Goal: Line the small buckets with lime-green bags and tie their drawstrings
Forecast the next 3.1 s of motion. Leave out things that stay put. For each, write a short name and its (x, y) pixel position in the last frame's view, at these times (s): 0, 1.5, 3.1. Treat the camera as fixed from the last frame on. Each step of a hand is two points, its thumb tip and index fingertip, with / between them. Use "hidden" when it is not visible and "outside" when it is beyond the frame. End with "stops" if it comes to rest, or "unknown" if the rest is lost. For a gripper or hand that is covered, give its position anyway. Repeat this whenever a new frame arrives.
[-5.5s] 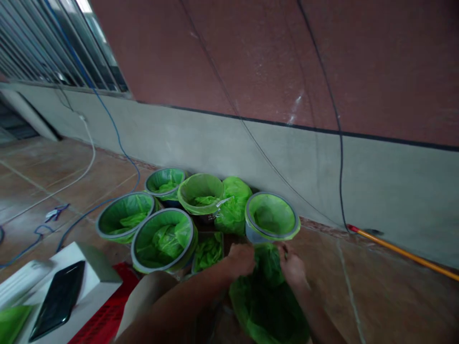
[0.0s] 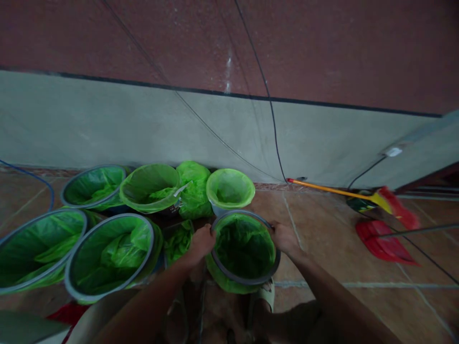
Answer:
left hand: (214, 232)/(213, 233) (214, 238)/(212, 242) (207, 239)/(204, 236)
right hand: (268, 229)/(267, 228) (269, 237)/(267, 236) (254, 257)/(261, 264)

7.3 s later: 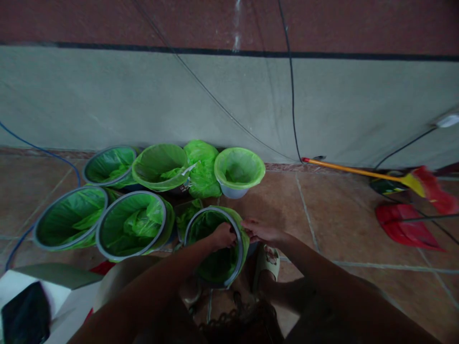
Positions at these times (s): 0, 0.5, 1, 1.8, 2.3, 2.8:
right hand: (239, 223)/(241, 230) (237, 227)/(242, 231) (238, 222)/(241, 229) (243, 240)/(245, 237) unknown

